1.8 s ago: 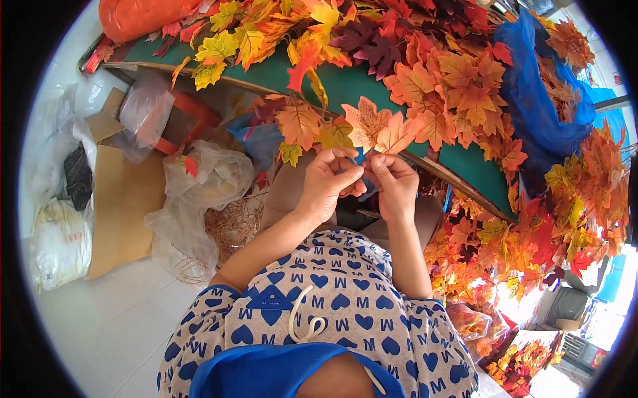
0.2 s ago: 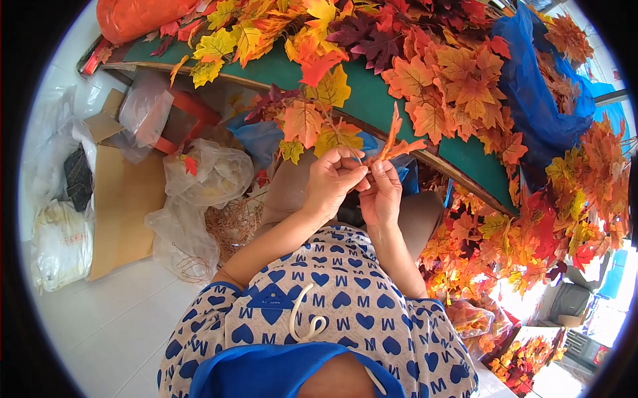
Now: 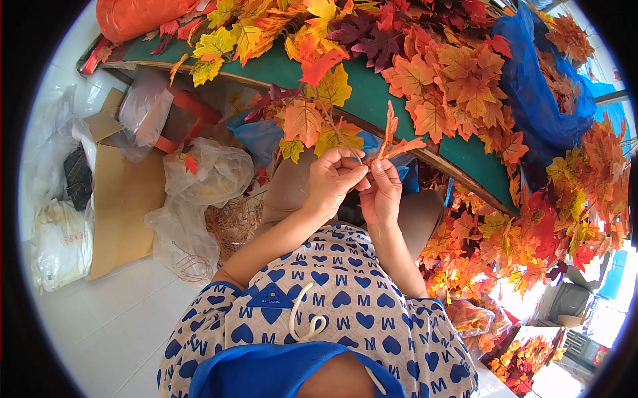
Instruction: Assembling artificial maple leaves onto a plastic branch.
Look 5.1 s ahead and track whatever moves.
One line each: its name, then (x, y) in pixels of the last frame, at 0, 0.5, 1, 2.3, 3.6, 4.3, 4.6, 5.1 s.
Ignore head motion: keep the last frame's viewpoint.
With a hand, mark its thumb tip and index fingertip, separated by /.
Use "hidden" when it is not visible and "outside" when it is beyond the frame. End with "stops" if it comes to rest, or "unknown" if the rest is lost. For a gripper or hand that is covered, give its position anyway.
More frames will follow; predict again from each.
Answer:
plastic branch with maple leaves: (325, 124) (319, 126) (295, 119) (322, 129) (328, 133) (333, 130) (323, 131) (307, 140)
peach-orange maple leaf sprig: (393, 139) (374, 140) (333, 142) (321, 108) (333, 106) (342, 108) (331, 107) (304, 121)
left hand: (364, 167)/(361, 156) (355, 166)/(353, 151) (339, 190)/(338, 175) (340, 159)/(340, 149) (348, 165)/(350, 143) (347, 169)/(349, 148) (337, 169)/(339, 148) (310, 161)/(314, 162)
right hand: (380, 161)/(377, 161) (366, 165)/(369, 164) (339, 169)/(344, 164) (356, 154)/(357, 153) (361, 158)/(358, 159) (358, 164)/(357, 165) (345, 166)/(343, 170) (463, 145)/(469, 141)

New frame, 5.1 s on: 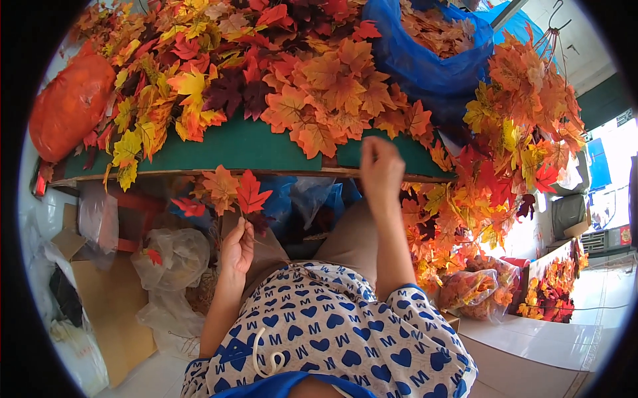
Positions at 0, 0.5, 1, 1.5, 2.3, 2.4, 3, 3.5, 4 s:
orange maple leaf sprig: (419, 121) (419, 114) (428, 119) (384, 139) (266, 219) (269, 216) (285, 205) (283, 204) (279, 205)
left hand: (239, 220)/(243, 219) (242, 224)/(245, 229) (246, 225)/(247, 219) (246, 223)/(249, 212) (250, 215)/(245, 205) (256, 222)/(258, 213) (268, 220)/(271, 206) stops
right hand: (364, 146)/(369, 140) (399, 120)/(404, 107) (434, 119)/(438, 115) (377, 141)/(387, 131) (273, 230)/(276, 224) (276, 225)/(279, 219) (285, 215)/(289, 206) (282, 216)/(286, 207) (279, 218)/(285, 208)

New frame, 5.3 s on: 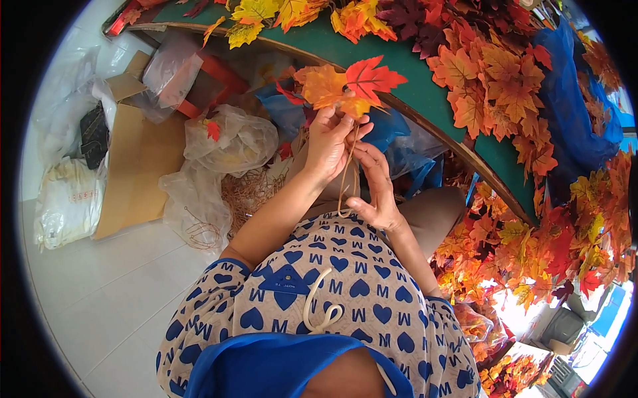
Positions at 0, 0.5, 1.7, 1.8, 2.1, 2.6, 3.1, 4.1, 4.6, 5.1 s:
plastic branch with maple leaves: (349, 109) (314, 106) (316, 100) (320, 100) (331, 102) (323, 104) (325, 110) (362, 105) (357, 86) (363, 90)
orange maple leaf sprig: (327, 90) (269, 112) hidden hidden hidden hidden hidden hidden hidden hidden
salmon-orange maple leaf sprig: hidden hidden hidden hidden hidden (450, 64) (453, 60) (460, 53) (429, 63) (432, 89)
left hand: (350, 111)/(352, 102) (297, 100)/(296, 99) (334, 120)/(343, 101) (339, 123)/(347, 102) (360, 134)/(366, 114) (346, 129)/(351, 117) (347, 142)/(353, 135) (383, 136)/(390, 124) (390, 103)/(391, 93) (391, 115)/(395, 102)
right hand: (347, 197)/(357, 150) (365, 176)/(353, 173) (357, 154)/(355, 139) (357, 157)/(355, 142) (364, 161)/(365, 147) (413, 71)/(412, 63) (450, 51)/(444, 40) (490, 61)/(488, 56) (440, 84)/(441, 85) (412, 111)/(407, 109)

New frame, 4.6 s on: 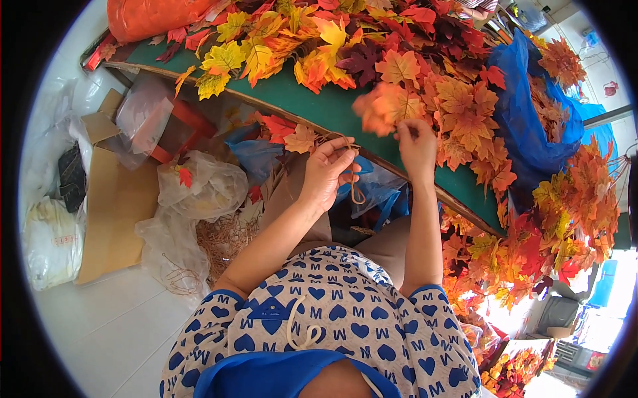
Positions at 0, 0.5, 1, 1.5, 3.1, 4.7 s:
plastic branch with maple leaves: (321, 137) (327, 142) (325, 146) (326, 145) (303, 140) (321, 148)
salmon-orange maple leaf sprig: (387, 107) (389, 135) (388, 144) (379, 145) (349, 135) (355, 134)
yellow-orange maple leaf sprig: hidden hidden hidden hidden (404, 118) (381, 170)
left hand: (352, 151)/(353, 141) (354, 164)/(356, 150) (353, 171)/(353, 151) (352, 171)/(351, 151) (330, 176)/(335, 171) (354, 190)/(356, 167)
right hand: (398, 125)/(399, 126) (373, 157)/(368, 155) (373, 166)/(373, 165) (363, 168)/(367, 171) (418, 129)/(417, 124) (367, 184)/(375, 172)

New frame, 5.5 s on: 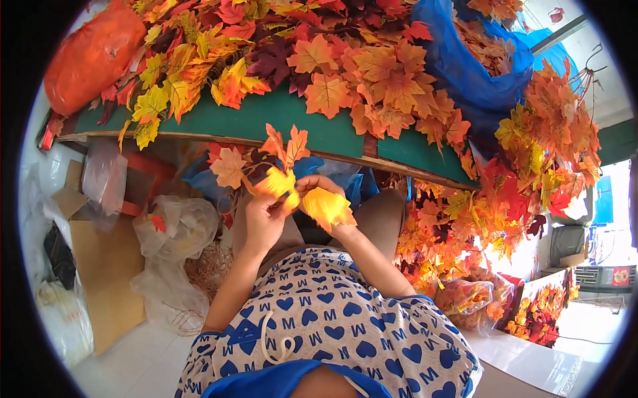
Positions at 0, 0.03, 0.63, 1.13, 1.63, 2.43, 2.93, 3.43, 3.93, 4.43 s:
salmon-orange maple leaf sprig: (285, 147) (285, 146) (288, 145) (274, 136) (273, 133) (272, 128) (269, 131) (271, 128) (271, 134) (253, 149)
yellow-orange maple leaf sprig: (302, 197) (301, 202) (308, 199) (277, 182) (268, 177) (277, 162) (274, 162) (273, 148) (269, 152) (277, 163)
amber-brown maple leaf sprig: hidden hidden hidden hidden hidden hidden hidden (423, 95) (423, 108) (321, 193)
left hand: (286, 202)/(287, 191) (285, 202)/(286, 193) (290, 201)/(289, 187) (278, 197)/(280, 188) (283, 200)/(280, 182) (273, 197)/(279, 185) (270, 199)/(276, 187) (287, 193)/(290, 175) (283, 208)/(286, 179) (290, 206)/(299, 193)
right hand: (303, 191)/(300, 182) (303, 189)/(299, 182) (297, 201)/(298, 195) (292, 215)/(292, 209) (399, 71)/(399, 70) (393, 49)/(393, 41) (409, 92)/(422, 87) (424, 72)/(431, 73) (415, 108)/(413, 104) (316, 194)/(315, 191)

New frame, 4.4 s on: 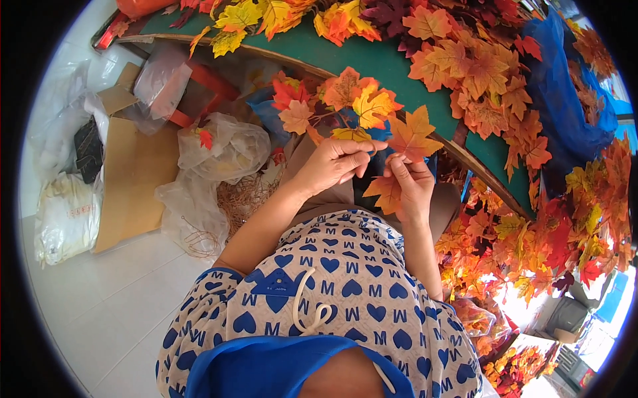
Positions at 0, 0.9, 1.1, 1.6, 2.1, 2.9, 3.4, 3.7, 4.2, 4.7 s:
plastic branch with maple leaves: (334, 117) (351, 129) (351, 129) (350, 131) (351, 131) (319, 113) (307, 107) (312, 102) stops
salmon-orange maple leaf sprig: (347, 90) (354, 106) (354, 105) (355, 106) (355, 107) hidden hidden hidden hidden hidden
yellow-orange maple leaf sprig: (367, 112) (382, 118) (381, 118) (381, 120) (379, 124) (324, 100) (307, 99) (316, 96) stops
amber-brown maple leaf sprig: (402, 159) (406, 164) (404, 163) (401, 163) (400, 164) (364, 68) (351, 65) (363, 68) (356, 67) (358, 68)
red and burgundy maple leaf sprig: hidden hidden hidden hidden hidden (391, 14) (391, 14) (391, 14) (409, 3) (419, 34)
left hand: (365, 160)/(378, 151) (386, 169)/(391, 153) (386, 170)/(390, 153) (385, 170)/(389, 154) (381, 167)/(385, 164) (358, 134)/(369, 132) (340, 132)/(346, 128) (350, 136)/(355, 131) (341, 133)/(346, 128) (343, 134)/(349, 128)
right hand: (397, 159)/(396, 155) (403, 163)/(400, 159) (400, 163)/(398, 160) (397, 164)/(397, 163) (392, 169)/(392, 163) (379, 154)/(362, 153) (423, 107)/(421, 102) (396, 32)/(406, 10) (425, 10)/(430, 16) (449, 30)/(447, 33)

